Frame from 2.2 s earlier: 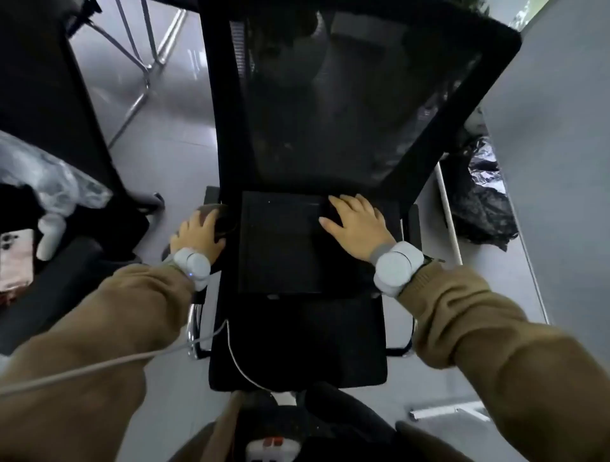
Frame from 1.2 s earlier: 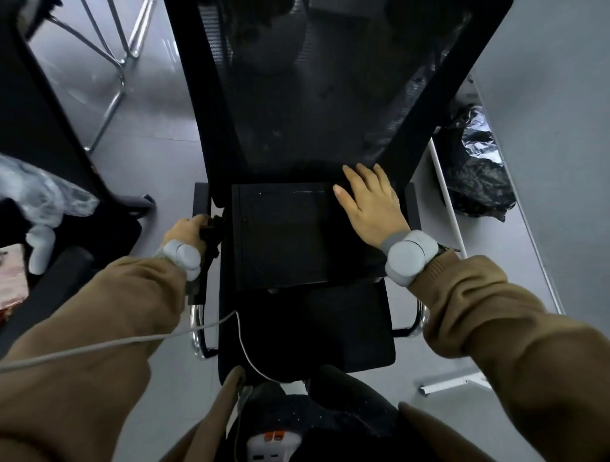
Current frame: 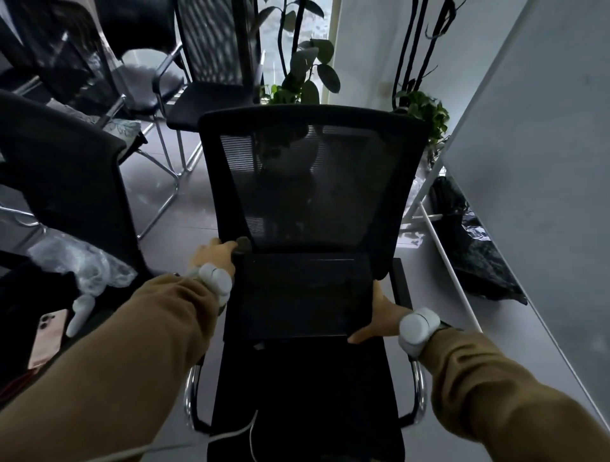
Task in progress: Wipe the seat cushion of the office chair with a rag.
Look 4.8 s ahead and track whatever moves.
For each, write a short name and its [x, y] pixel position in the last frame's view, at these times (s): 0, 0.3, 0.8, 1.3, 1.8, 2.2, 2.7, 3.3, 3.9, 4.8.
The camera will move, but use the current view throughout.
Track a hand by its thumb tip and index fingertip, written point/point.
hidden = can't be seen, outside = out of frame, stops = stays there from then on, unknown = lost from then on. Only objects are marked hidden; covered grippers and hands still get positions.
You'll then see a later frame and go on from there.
dark gray rag: [238, 247] [231, 252] [233, 261] [228, 297] [225, 324] [230, 301] [241, 249] [230, 302] [231, 310] [235, 265]
left hand: [233, 260]/[235, 250] [235, 279]/[240, 250] [230, 293]/[240, 259] [216, 328]/[243, 298] [205, 355]/[240, 326] [207, 333]/[240, 302] [238, 258]/[237, 245] [214, 332]/[242, 298] [212, 337]/[242, 308] [226, 291]/[249, 265]

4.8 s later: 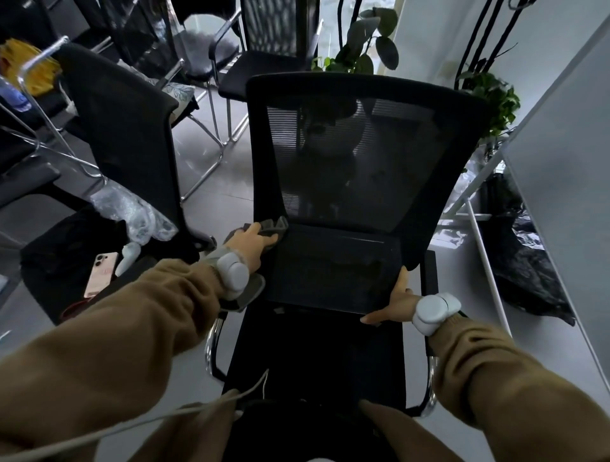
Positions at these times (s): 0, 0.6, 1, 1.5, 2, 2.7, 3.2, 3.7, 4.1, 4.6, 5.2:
dark gray rag: [266, 231] [256, 292] [266, 248] [269, 218] [261, 278] [270, 229] [269, 227] [255, 293] [261, 286] [271, 231] [271, 221]
left hand: [255, 254]/[279, 234] [230, 309]/[267, 299] [248, 267]/[275, 253] [264, 242]/[280, 223] [234, 295]/[270, 282] [259, 251]/[279, 233] [260, 252]/[281, 230] [237, 320]/[270, 296] [244, 307]/[273, 286] [263, 259]/[282, 238] [267, 246]/[288, 225]

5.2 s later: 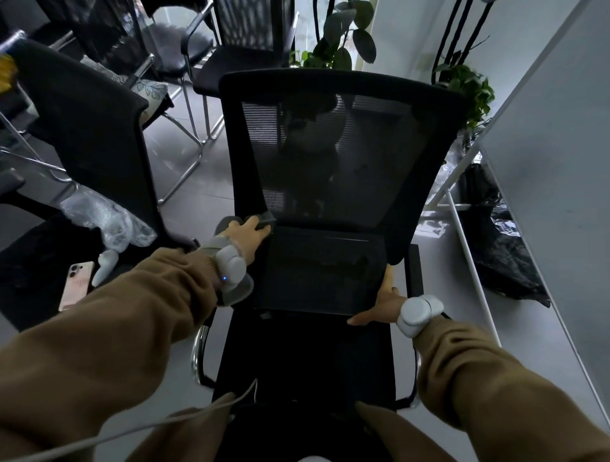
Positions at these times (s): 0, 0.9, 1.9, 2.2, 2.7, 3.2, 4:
dark gray rag: [253, 224] [247, 277] [256, 240] [250, 287] [256, 259] [262, 224] [251, 292]
left hand: [250, 250]/[270, 227] [225, 305]/[261, 281] [240, 266]/[268, 243] [225, 308]/[263, 294] [238, 280]/[268, 261] [252, 240]/[265, 212] [232, 311]/[262, 296]

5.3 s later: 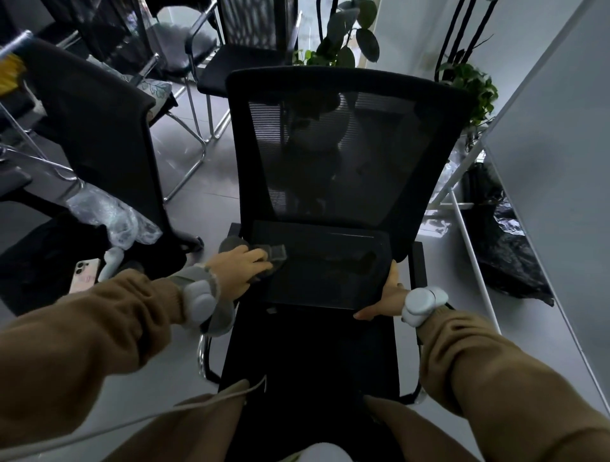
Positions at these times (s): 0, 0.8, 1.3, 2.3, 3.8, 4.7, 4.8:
dark gray rag: [264, 258] [265, 232] [271, 226] [266, 281] [275, 297] [283, 241] [278, 259]
left hand: [251, 276]/[273, 260] [272, 248]/[281, 233] [274, 237]/[276, 216] [271, 292]/[278, 276] [272, 316]/[293, 295] [287, 237]/[297, 221] [286, 251]/[298, 234]

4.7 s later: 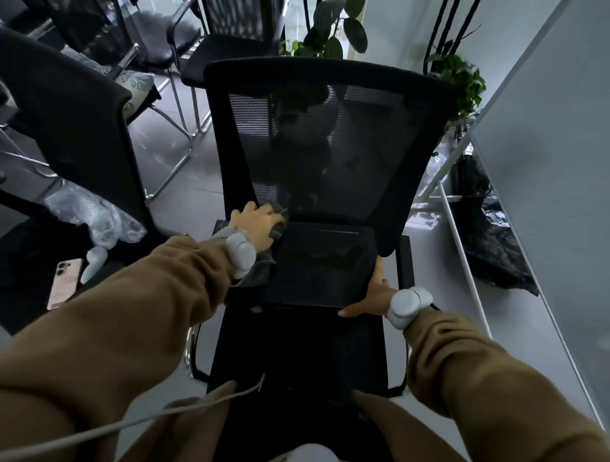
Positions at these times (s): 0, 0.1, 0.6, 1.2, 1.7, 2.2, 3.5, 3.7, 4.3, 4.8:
dark gray rag: [267, 238] [262, 257] [263, 293] [270, 237] [267, 260] [266, 290] [275, 276] [273, 296] [283, 246] [285, 264]
left hand: [271, 235]/[281, 218] [270, 249]/[283, 231] [260, 312]/[281, 290] [275, 230]/[287, 215] [272, 259]/[289, 240] [258, 314]/[282, 291] [272, 299]/[291, 275] [272, 323]/[288, 295] [284, 243]/[293, 231] [291, 261]/[301, 249]

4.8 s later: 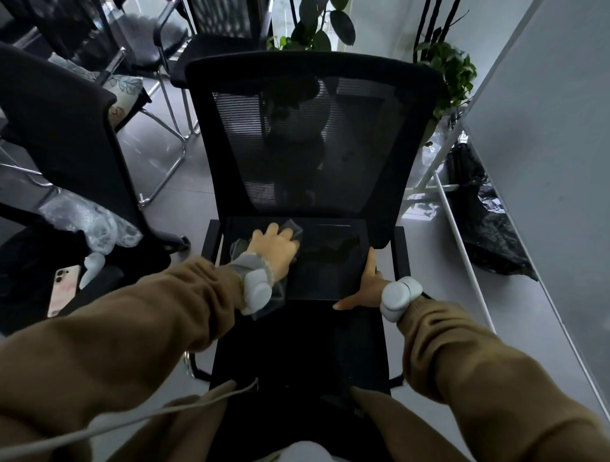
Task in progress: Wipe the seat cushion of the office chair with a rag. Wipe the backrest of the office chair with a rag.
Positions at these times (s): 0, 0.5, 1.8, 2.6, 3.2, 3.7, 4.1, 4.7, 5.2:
dark gray rag: [277, 259] [269, 301] [274, 283] [279, 268] [284, 256] [278, 300] [283, 285] [295, 239] [285, 278]
left hand: [283, 256]/[293, 244] [276, 320]/[287, 293] [283, 279]/[294, 258] [288, 252]/[298, 240] [292, 244]/[303, 223] [286, 301]/[301, 275] [291, 273]/[303, 254] [293, 222]/[299, 206] [294, 270]/[308, 248]

